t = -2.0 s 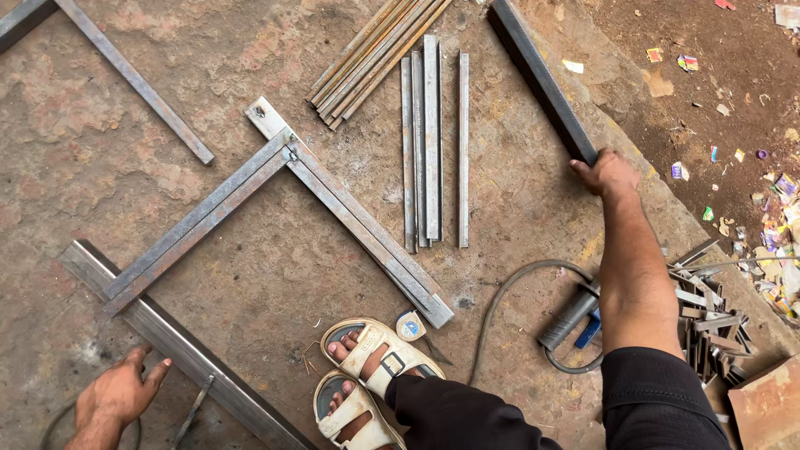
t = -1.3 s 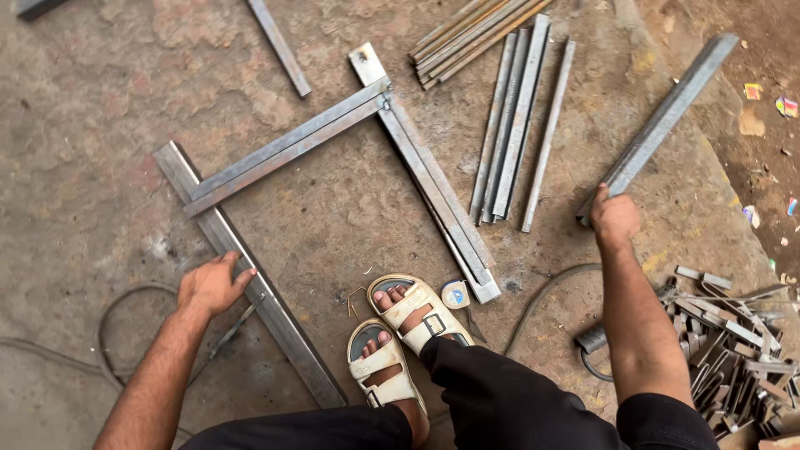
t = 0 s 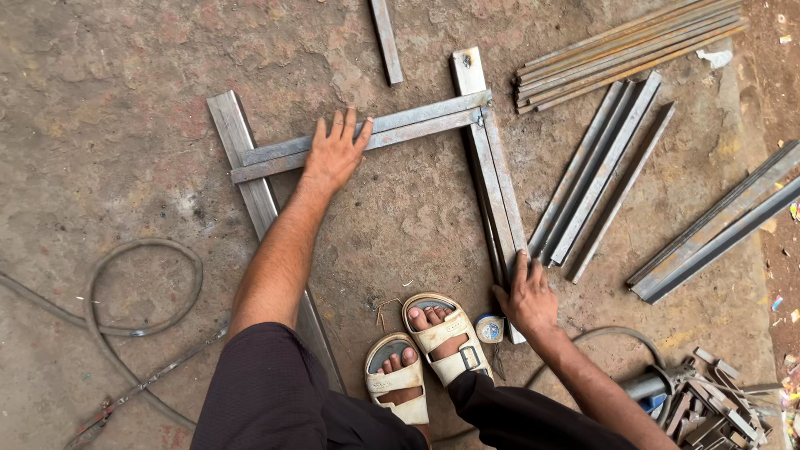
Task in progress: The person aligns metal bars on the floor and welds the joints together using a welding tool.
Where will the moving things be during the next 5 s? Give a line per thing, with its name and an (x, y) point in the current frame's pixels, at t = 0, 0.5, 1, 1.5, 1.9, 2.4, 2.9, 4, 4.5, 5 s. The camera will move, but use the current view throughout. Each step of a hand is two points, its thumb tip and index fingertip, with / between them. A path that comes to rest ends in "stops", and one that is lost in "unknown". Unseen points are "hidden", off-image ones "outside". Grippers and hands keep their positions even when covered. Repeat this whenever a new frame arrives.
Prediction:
welded L-shaped angle iron piece: (488, 177) (484, 169) (471, 181) (460, 136) outside (402, 62) stops
long angle iron bar: hidden hidden hidden hidden hidden hidden hidden hidden (756, 240) (483, 196)
left hand: (358, 157)/(368, 117) (350, 158)/(354, 128) (346, 174)/(326, 161) (313, 131)/(281, 67) (140, 238)/(63, 207) (209, 212)/(154, 181) (381, 177)/(364, 135) unknown
right hand: (494, 290)/(527, 251) (495, 280)/(523, 247) (493, 288)/(524, 258) (465, 232)/(469, 240) (357, 25)/(374, 38) (476, 55)/(495, 40) (559, 253)/(583, 238) (665, 268)/(684, 283) (699, 278)/(698, 284) (556, 286)/(560, 279)

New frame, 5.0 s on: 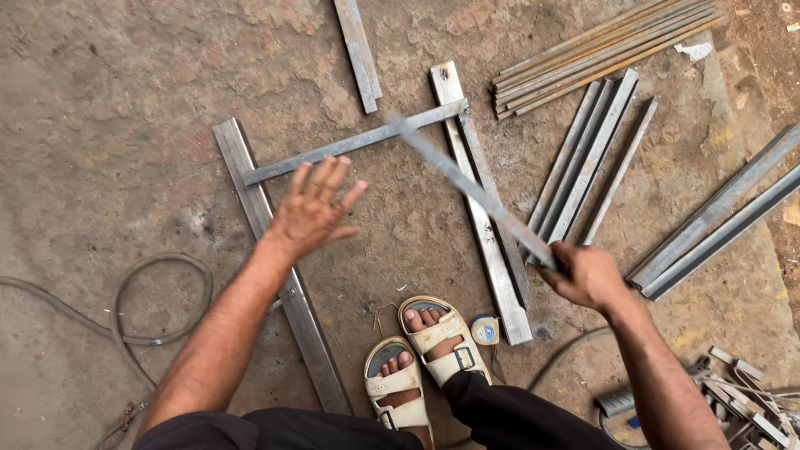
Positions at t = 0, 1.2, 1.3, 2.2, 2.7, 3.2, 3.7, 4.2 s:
long angle iron bar: (472, 190) (376, 165) (375, 164) (384, 157) (368, 166) (380, 161) (377, 160) (379, 155)
short angle iron bar: (619, 174) (619, 174) (619, 174) (619, 174) (619, 174) (619, 174) (619, 174) (646, 182)
left hand: (357, 234)/(364, 179) (359, 184)/(353, 143) (360, 185)/(351, 143) (367, 178)/(364, 138) (358, 186)/(354, 143) (362, 180)/(359, 139) (360, 180)/(351, 137) (384, 178)/(349, 132)
right hand: (547, 271)/(553, 265) (554, 255)/(572, 228) (554, 253)/(572, 227) (561, 253)/(576, 224) (544, 256)/(560, 236) (557, 251)/(576, 231) (578, 240)/(596, 230) (611, 228)/(630, 239)

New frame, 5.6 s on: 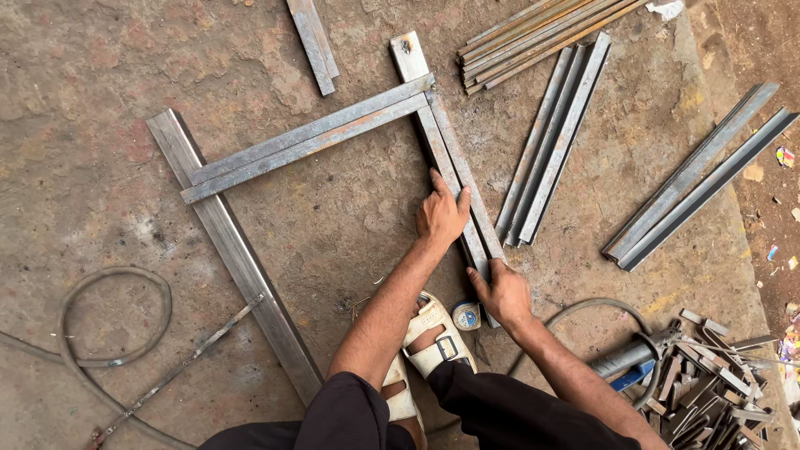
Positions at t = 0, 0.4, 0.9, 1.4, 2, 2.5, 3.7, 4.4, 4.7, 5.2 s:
short angle iron bar: (455, 200) (454, 203) (454, 204) (452, 208) (458, 207) (458, 208) (475, 200) stops
welding electrode holder: (625, 360) (625, 360) (625, 360) (625, 360) (625, 360) (625, 360) (667, 333) (495, 271) (518, 273) (514, 268)
left hand: (466, 189)/(427, 172) (466, 189)/(429, 172) (465, 186)/(428, 170) (465, 190)/(427, 172) (464, 189)/(427, 172) (464, 191)/(429, 173) (481, 179)/(444, 161) (486, 187)/(451, 170) stops
right hand: (470, 272)/(491, 274) (469, 271)/(493, 278) (469, 271)/(497, 277) (469, 272)/(494, 278) (487, 307)/(508, 316) (490, 306)/(508, 311) (661, 311)/(682, 324) (541, 256)/(537, 217) (567, 256)/(563, 219) (558, 260)/(556, 226)

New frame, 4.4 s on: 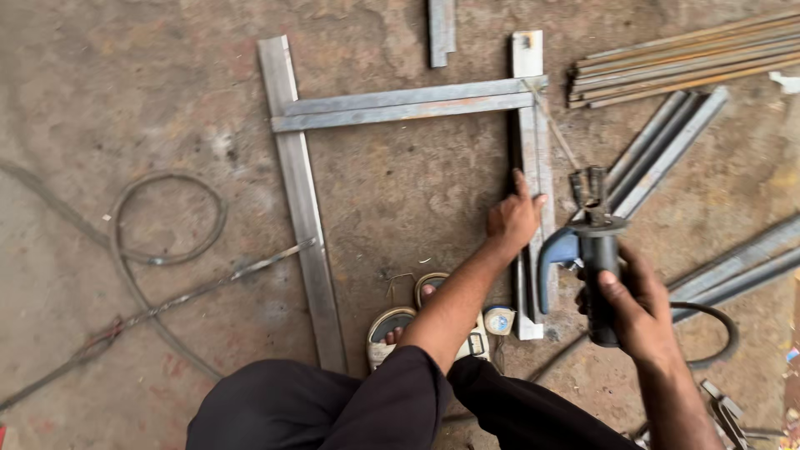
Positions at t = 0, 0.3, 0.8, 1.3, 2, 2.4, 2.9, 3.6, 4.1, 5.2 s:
short angle iron bar: (530, 206) (529, 212) (533, 207) (538, 208) (537, 208) (537, 210) (537, 209) (536, 210) (543, 208) (548, 217)
welding electrode holder: (601, 269) (611, 277) (606, 268) (605, 270) (599, 267) (598, 269) (596, 269) (655, 302) (631, 288) (621, 285)
right hand: (601, 278)/(606, 241) (630, 286)/(632, 250) (615, 287)/(618, 256) (614, 298)/(618, 263) (612, 298)/(616, 264) (611, 298)/(614, 264) (610, 298)/(613, 265) (640, 322)/(678, 314) (551, 311)/(563, 316) (564, 304)/(556, 307)

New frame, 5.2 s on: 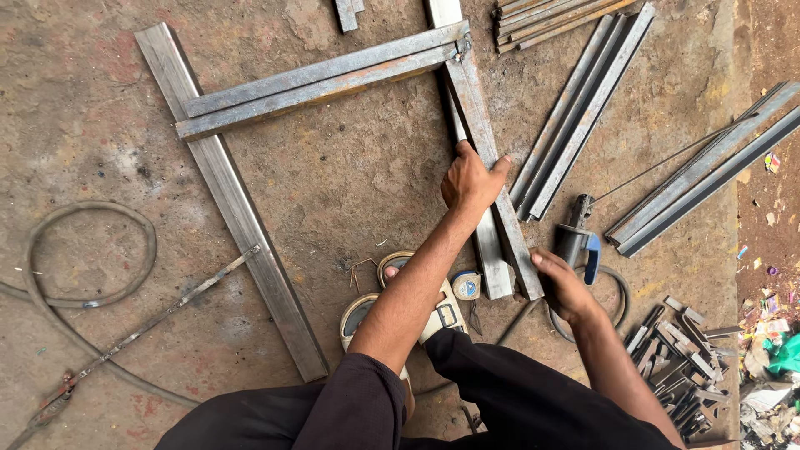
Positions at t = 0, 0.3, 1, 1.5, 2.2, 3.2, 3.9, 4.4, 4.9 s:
long angle iron bar: (318, 91) (319, 87) (315, 86) (315, 86) (304, 80) outside hidden hidden hidden
short angle iron bar: (494, 179) (494, 177) (488, 177) (489, 176) (488, 179) outside outside stops
left hand: (507, 158)/(461, 146) (511, 162)/(469, 158) (501, 168)/(465, 149) (497, 165)/(461, 147) (274, 137)/(245, 101) outside (263, 301)/(212, 223) (288, 407)/(234, 319) (356, 438)/(312, 357)
right hand: (529, 258)/(523, 263) (498, 253)/(497, 259) (490, 251)/(512, 266) (487, 248)/(506, 263) (476, 226)/(486, 230) outside (502, 123)/(525, 109) (534, 160)/(560, 160) (499, 194)/(519, 186)

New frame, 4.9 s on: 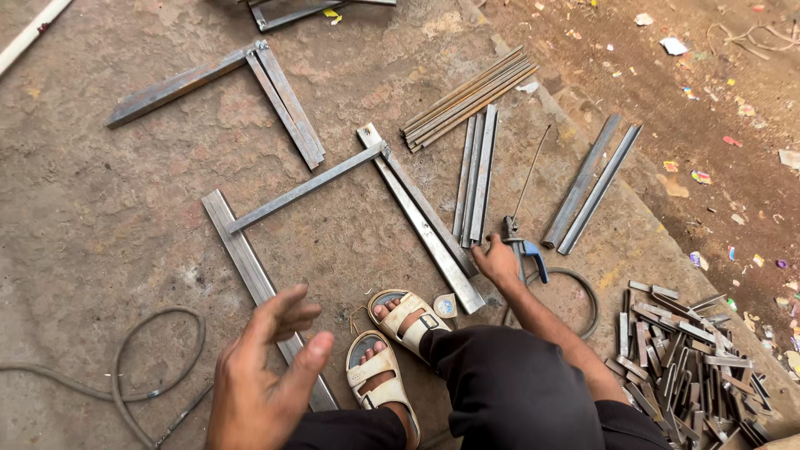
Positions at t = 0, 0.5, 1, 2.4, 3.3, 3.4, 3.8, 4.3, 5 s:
welding electrode holder: (515, 250) (515, 250) (515, 250) (543, 223) (657, 280) (597, 291) stops
long angle iron bar: hidden (647, 175) (647, 175) (647, 175) (647, 175) (652, 169) (661, 192) (552, 251) (543, 274)
left hand: (323, 334)/(292, 290) (371, 222)/(345, 187) (459, 357)/(421, 275) (323, 299)/(293, 254) (302, 304)/(271, 263) (305, 303)/(272, 258) (303, 260)/(281, 227) (423, 198)/(409, 201) (481, 258)/(464, 241)
right hand: (474, 247)/(491, 238) (462, 276)/(474, 266) (424, 246)/(438, 237) (527, 249)/(556, 248) (596, 275)/(619, 272) (596, 235)/(621, 235) (608, 239)/(615, 247) (502, 269)/(496, 274) (484, 261)/(490, 253)

